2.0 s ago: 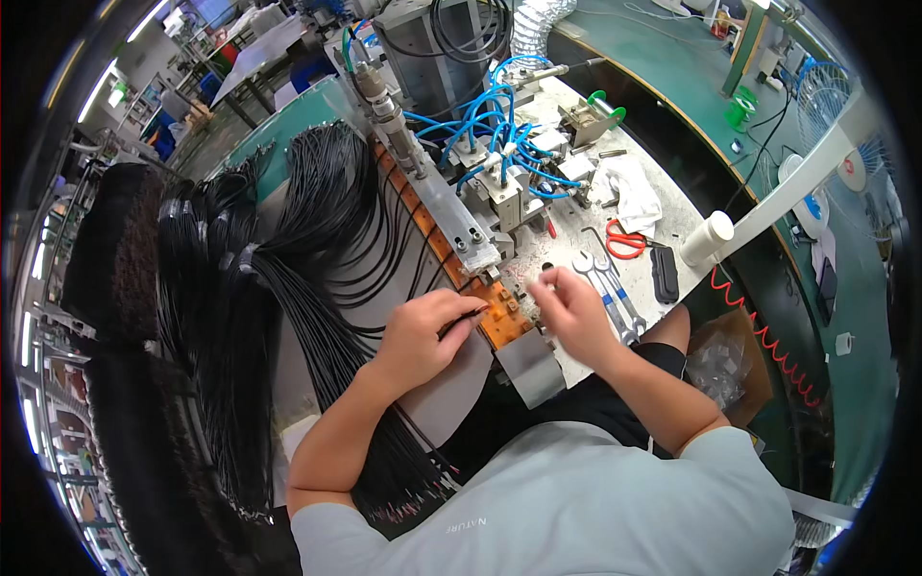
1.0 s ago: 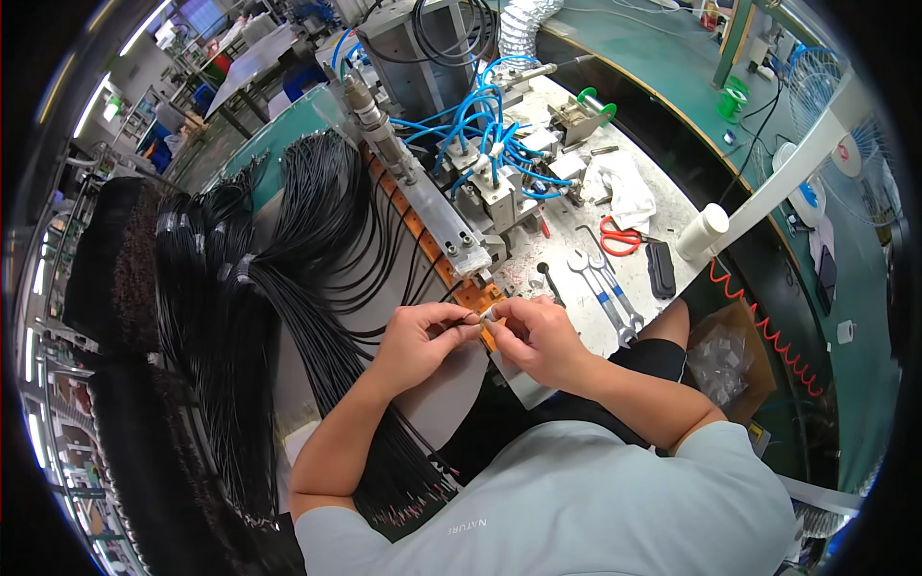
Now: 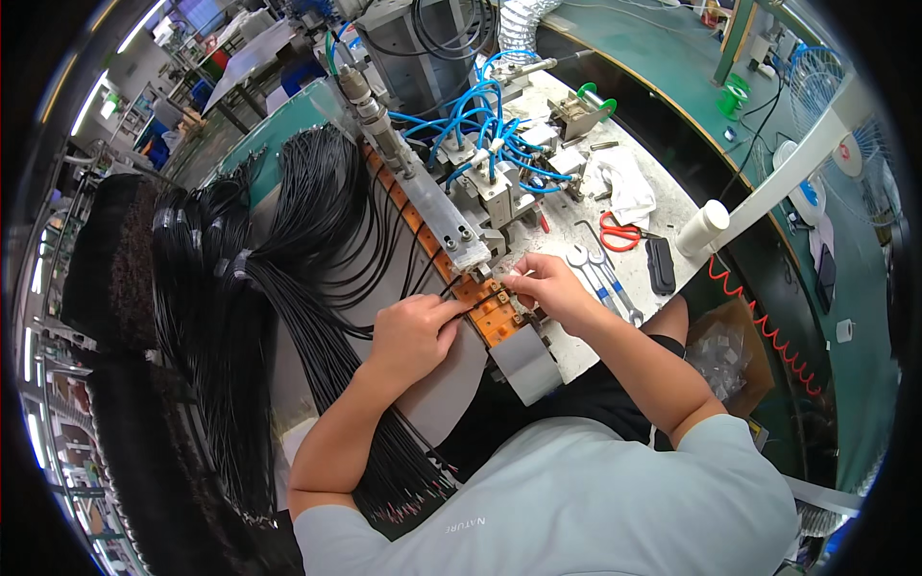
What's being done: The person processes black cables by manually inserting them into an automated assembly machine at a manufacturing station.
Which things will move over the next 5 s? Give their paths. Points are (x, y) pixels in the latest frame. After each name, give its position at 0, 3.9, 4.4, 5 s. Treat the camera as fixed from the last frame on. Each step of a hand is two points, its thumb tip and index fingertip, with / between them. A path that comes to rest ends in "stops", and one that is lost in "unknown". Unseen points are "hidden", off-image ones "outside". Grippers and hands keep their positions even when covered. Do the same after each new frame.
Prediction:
black cable: hidden (388, 369) (371, 353) (366, 353)
left hand: (454, 324)/(461, 309) (475, 325)/(482, 311) (482, 320)/(488, 304) (476, 325)/(479, 310)

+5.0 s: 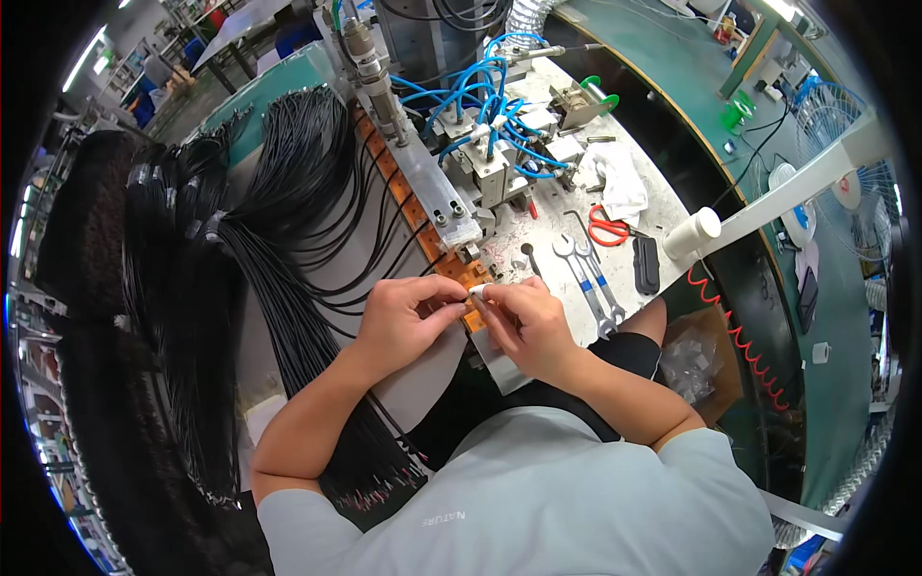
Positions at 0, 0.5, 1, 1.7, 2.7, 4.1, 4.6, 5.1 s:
black cable: (337, 330) (327, 321) (331, 308) (325, 310) (398, 311) hidden hidden hidden
bunch of black cables: hidden hidden hidden hidden (375, 334) (318, 298) stops
left hand: (456, 308)/(460, 293) (457, 314)/(463, 306) (443, 300)/(447, 288) (431, 310)/(437, 297) (399, 434)/(418, 416) (458, 296)/(459, 295) (459, 308)/(460, 295) (461, 310)/(460, 298)
right hand: (485, 307)/(483, 296) (476, 316)/(480, 308) (493, 265)/(502, 271) (496, 256)/(501, 265) (475, 573)/(454, 556) (490, 307)/(493, 288) (483, 304)/(484, 293) (483, 305)/(484, 297)

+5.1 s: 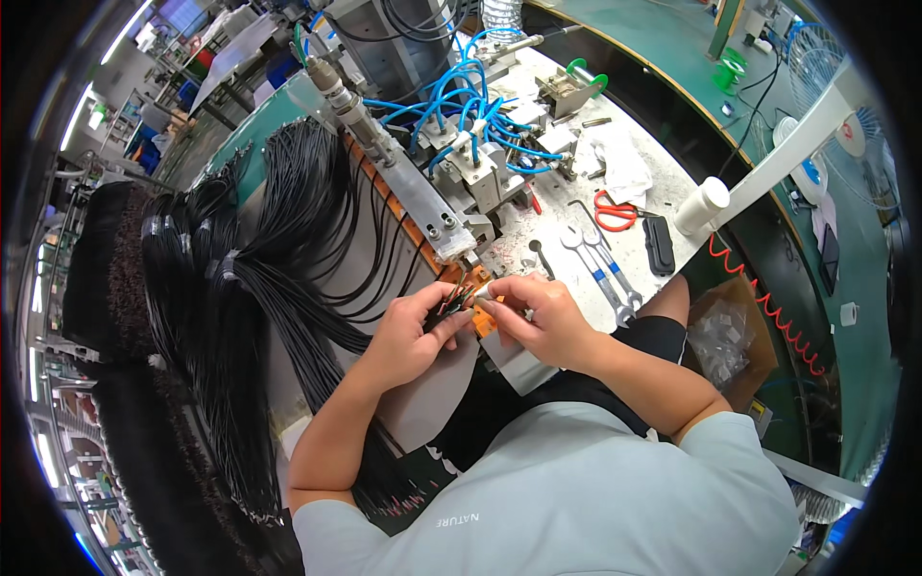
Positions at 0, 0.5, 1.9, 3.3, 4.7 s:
black cable: hidden hidden hidden (475, 289) (413, 271)
right hand: (489, 310)/(489, 302) (478, 313)/(486, 299) (486, 309)/(486, 298) (494, 266)/(503, 272) (478, 316)/(480, 312)

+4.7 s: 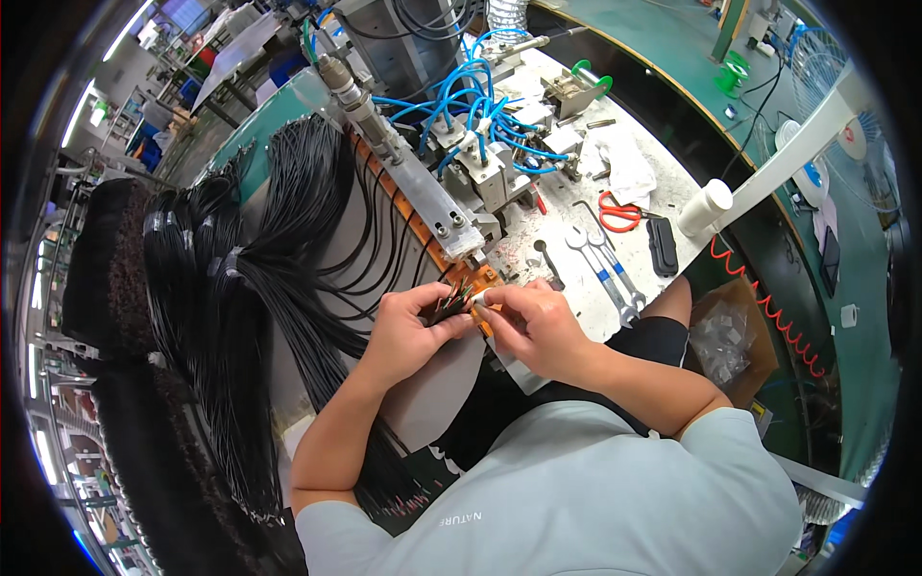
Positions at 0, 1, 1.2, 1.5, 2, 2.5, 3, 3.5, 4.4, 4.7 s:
black cable: hidden (471, 307) (479, 289) (479, 285) (426, 270) hidden hidden hidden hidden hidden
right hand: (485, 315)/(486, 311) (489, 283)/(506, 276) (505, 262)/(517, 269) (500, 263)/(510, 272) (515, 265)/(520, 272) (490, 305)/(489, 297) (487, 303)/(487, 300) (481, 300)/(493, 291) (501, 266)/(513, 276) (501, 266)/(510, 278)

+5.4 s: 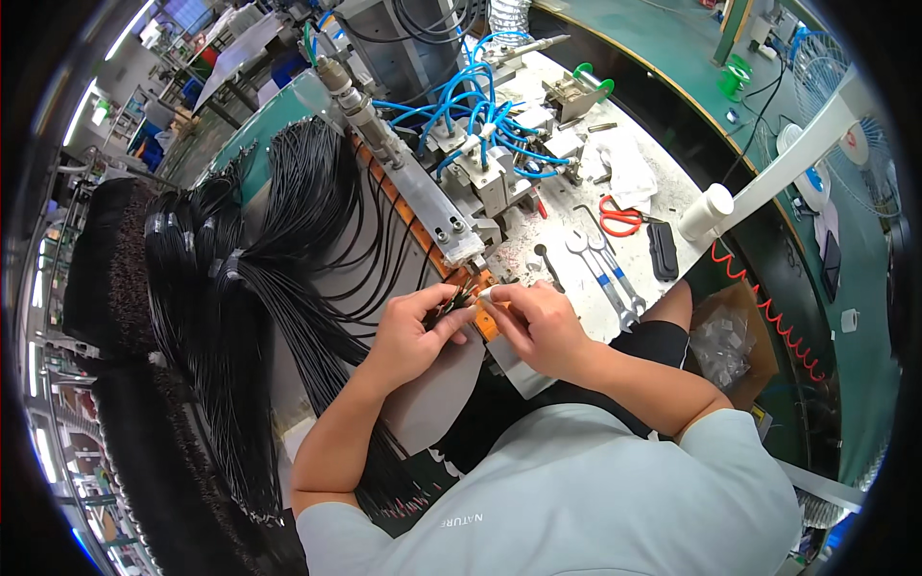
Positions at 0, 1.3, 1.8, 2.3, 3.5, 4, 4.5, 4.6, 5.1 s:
black cable: hidden hidden (470, 308) (478, 292) (439, 290) (439, 290) hidden hidden hidden
left hand: (470, 315)/(470, 303) (470, 321)/(466, 310) (463, 317)/(466, 305) (469, 325)/(471, 305) (468, 334)/(475, 316) (468, 321)/(471, 311) (469, 319)/(471, 310) (468, 319)/(469, 313) (457, 305)/(460, 289)
right hand: (493, 310)/(493, 300) (484, 313)/(486, 312) (487, 287)/(500, 281) (499, 271)/(510, 281) (520, 307)/(525, 303) (496, 323)/(492, 310) (485, 317)/(490, 311) (482, 317)/(489, 312) (499, 271)/(514, 270)

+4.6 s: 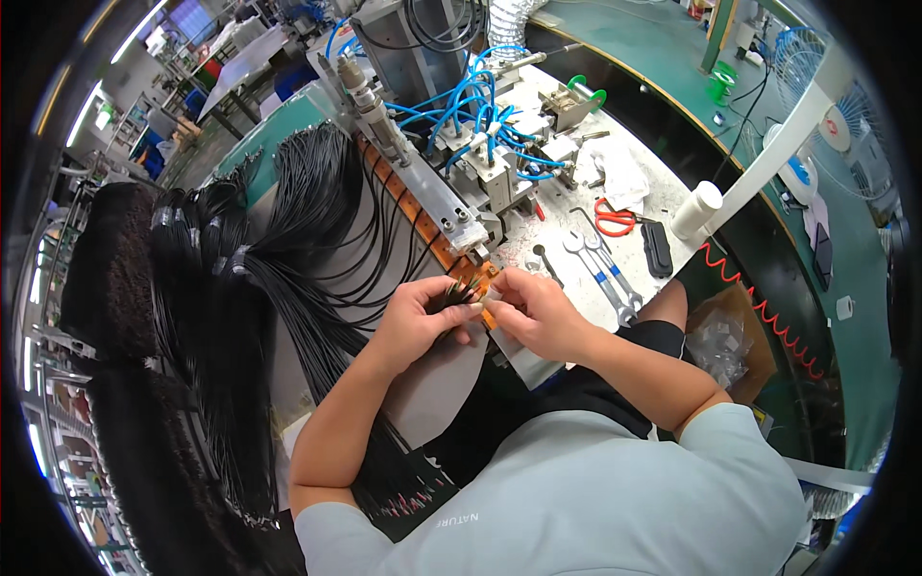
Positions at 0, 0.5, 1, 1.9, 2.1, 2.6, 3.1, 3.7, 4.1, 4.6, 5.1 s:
black cable: hidden (484, 278) (484, 284) (425, 261) (425, 261) hidden hidden hidden hidden hidden hidden
black cable: hidden hidden hidden hidden hidden hidden (477, 293) (444, 273) (444, 273) hidden hidden
left hand: (473, 308)/(474, 304) (462, 295)/(465, 280) (470, 315)/(472, 296) (474, 310)/(476, 300) (476, 310)/(477, 301) (474, 313)/(479, 304) (477, 329)/(477, 315) (470, 309)/(470, 296) (470, 305)/(472, 292) (470, 310)/(473, 301) (465, 308)/(470, 294)
right hand: (487, 307)/(493, 303) (502, 264)/(516, 265) (499, 262)/(508, 277) (498, 313)/(497, 301) (498, 309)/(497, 301) (493, 319)/(497, 303) (502, 267)/(513, 273) (513, 270)/(519, 273) (496, 304)/(495, 293) (490, 308)/(491, 304) (486, 298)/(498, 287)

